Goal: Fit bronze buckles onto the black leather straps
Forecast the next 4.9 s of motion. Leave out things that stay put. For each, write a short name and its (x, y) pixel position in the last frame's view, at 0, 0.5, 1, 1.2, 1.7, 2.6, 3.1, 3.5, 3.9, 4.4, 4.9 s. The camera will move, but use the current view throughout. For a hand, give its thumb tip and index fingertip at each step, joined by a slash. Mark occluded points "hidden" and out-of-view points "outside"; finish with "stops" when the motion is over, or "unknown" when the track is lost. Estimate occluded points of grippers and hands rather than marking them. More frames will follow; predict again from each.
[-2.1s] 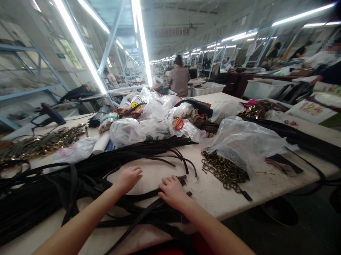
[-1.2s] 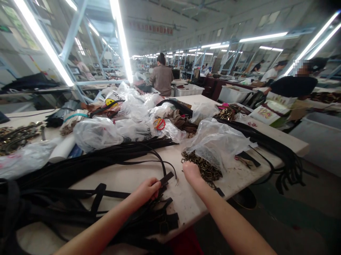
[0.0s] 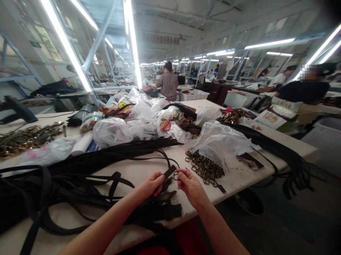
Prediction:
black leather strap: (127, 182) (130, 182) (136, 177) (136, 175) (135, 173) (142, 181) (129, 182) (136, 187) hidden hidden hidden
bronze buckle: (176, 176) (179, 174) (172, 180) (169, 175) (164, 175) (164, 185) (144, 196) (145, 198) hidden hidden hidden
black leather strap: hidden hidden hidden hidden hidden (140, 161) (140, 161) (152, 168) (124, 177) (135, 175) (134, 175)
left hand: (167, 175)/(165, 183) (168, 181)/(164, 188) (170, 180)/(173, 177) (167, 175)/(167, 177) (162, 175)/(162, 176) (137, 181)/(134, 179) (113, 181)/(112, 183) (144, 170)/(145, 171) (151, 176)/(153, 176) (169, 181)/(169, 186) (168, 181)/(167, 187)
right hand: (179, 175)/(178, 172) (180, 173)/(181, 174) (170, 178)/(172, 176) (169, 174)/(171, 174) (164, 177)/(166, 177) (174, 177)/(174, 169) (150, 194)/(147, 191) (153, 194)/(148, 190) (152, 193)/(149, 188) (186, 170)/(185, 167) (194, 168)/(195, 167)

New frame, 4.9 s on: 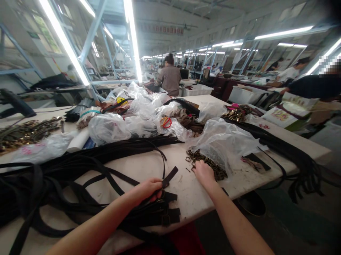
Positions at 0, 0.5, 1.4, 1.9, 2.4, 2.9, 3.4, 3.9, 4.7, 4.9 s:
black leather strap: (127, 178) (130, 183) (120, 184) (120, 185) (123, 185) (122, 185) (123, 184) (124, 184) (129, 185) (115, 200)
bronze buckle: (194, 168) (186, 170) (168, 178) (164, 186) (170, 175) (168, 182) (164, 179) (165, 179) (155, 188) (136, 203)
left hand: (165, 185)/(164, 191) (165, 184)/(166, 189) (163, 179)/(161, 187) (163, 182)/(162, 188) (161, 181)/(158, 190) (163, 183)/(167, 179) (159, 180)/(160, 179) (166, 187)/(165, 178) (118, 185)/(113, 191) (109, 186)/(105, 188)
right hand: (194, 169)/(195, 168) (189, 172)/(189, 173) (169, 181)/(171, 182) (165, 184)/(165, 183) (170, 175)/(172, 174) (166, 181)/(168, 181) (163, 181)/(166, 184) (168, 181)/(168, 178) (156, 185)/(153, 178) (144, 194)/(142, 192)

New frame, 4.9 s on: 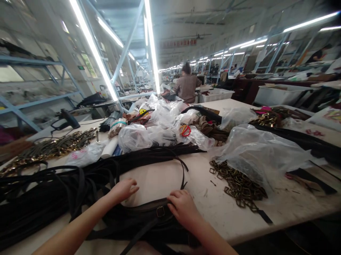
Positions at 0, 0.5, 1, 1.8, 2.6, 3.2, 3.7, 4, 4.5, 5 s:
black leather strap: hidden (171, 160) (151, 179) (136, 184) (136, 187) (138, 187) (145, 182) (146, 178) (147, 178) (144, 180)
bronze buckle: hidden hidden (210, 167) (192, 188) (193, 186) (187, 194) (186, 191) (180, 187) stops
left hand: (136, 190)/(132, 192) (163, 163)/(164, 164) (186, 181)/(185, 184) (182, 185)/(178, 192) (186, 192)/(183, 202) (184, 190)/(185, 182) (183, 188)/(183, 191) (177, 185)/(176, 184) (179, 189)/(179, 184) (174, 189)/(173, 182)
right hand: (170, 203)/(166, 200) (169, 203)/(168, 199) (212, 171)/(210, 170) (195, 186)/(189, 183) (195, 182)/(192, 181) (183, 190)/(184, 189) (184, 186)/(184, 186) (179, 185)/(181, 187) (182, 185)/(182, 185) (194, 186)/(192, 182)

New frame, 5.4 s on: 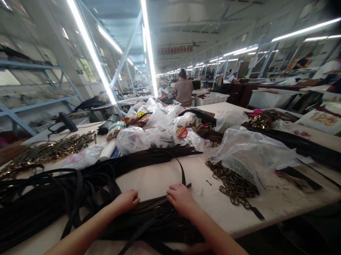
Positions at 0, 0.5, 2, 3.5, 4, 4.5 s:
black leather strap: hidden (155, 163) (135, 188) (138, 187) (138, 185) (141, 182)
bronze buckle: hidden hidden (176, 181) (190, 178) (188, 184) (186, 188)
left hand: (139, 196)/(137, 200) (148, 165)/(150, 165) (177, 181)/(173, 185) (177, 180)/(174, 191) (176, 187)/(174, 195) (174, 190)/(171, 196)
right hand: (169, 195)/(168, 194) (168, 200)/(166, 199) (180, 187)/(178, 187) (191, 178)/(191, 177) (188, 182)/(186, 183) (187, 185)/(184, 187)

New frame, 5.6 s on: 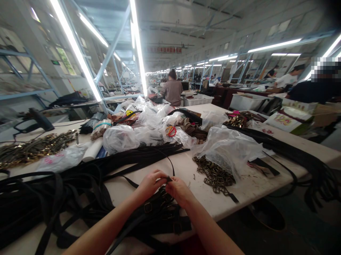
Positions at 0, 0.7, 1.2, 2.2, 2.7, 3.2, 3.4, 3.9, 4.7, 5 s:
black leather strap: (131, 181) (132, 174) (135, 172) (145, 199) (140, 198) hidden hidden hidden hidden hidden
bronze buckle: (168, 181) (161, 178) (162, 175) (148, 207) (148, 207) hidden hidden hidden hidden hidden
black leather strap: hidden hidden hidden (132, 169) (137, 172) (141, 179) (143, 182) (140, 190) (128, 190) (129, 189)
bronze buckle: hidden hidden hidden hidden hidden hidden hidden (194, 175) (164, 181) (164, 184)
left hand: (167, 180)/(169, 180) (158, 177)/(158, 178) (160, 180)/(160, 177) (141, 192)/(139, 194) (141, 174)/(143, 171) unknown
right hand: (167, 178)/(168, 179) (162, 178)/(162, 179) (163, 177)/(163, 177) (159, 189)/(157, 185) (161, 192)/(160, 186) (170, 182)/(168, 181) (192, 172)/(190, 172) (197, 178)/(194, 179) (167, 182)/(167, 183) (166, 183)/(165, 184)

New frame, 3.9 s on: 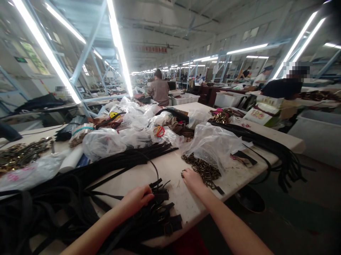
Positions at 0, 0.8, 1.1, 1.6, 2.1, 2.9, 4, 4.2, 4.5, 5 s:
black leather strap: (125, 198) (110, 201) (111, 200) (114, 202) (114, 202) (114, 199) (119, 200) (120, 192) (114, 191) (113, 190)
bronze buckle: (183, 174) (151, 186) (151, 189) (159, 179) (153, 186) (159, 178) (151, 191) (152, 187) (147, 185) (145, 182)
left hand: (152, 196)/(151, 199) (147, 181)/(146, 188) (150, 185)/(149, 190) (149, 182)/(149, 185) (152, 186)/(151, 188) (148, 178)/(149, 186) (146, 184)/(150, 181) (151, 187)/(154, 185) (145, 182)/(149, 183) (143, 184)/(144, 186)
right hand: (186, 178)/(184, 179) (154, 186)/(154, 187) (153, 187)/(153, 189) (160, 179)/(160, 172) (154, 182)/(154, 178) (160, 179)/(161, 175) (150, 187)/(151, 187) (151, 184)/(153, 185) (146, 184)/(149, 184) (143, 186)/(146, 186)

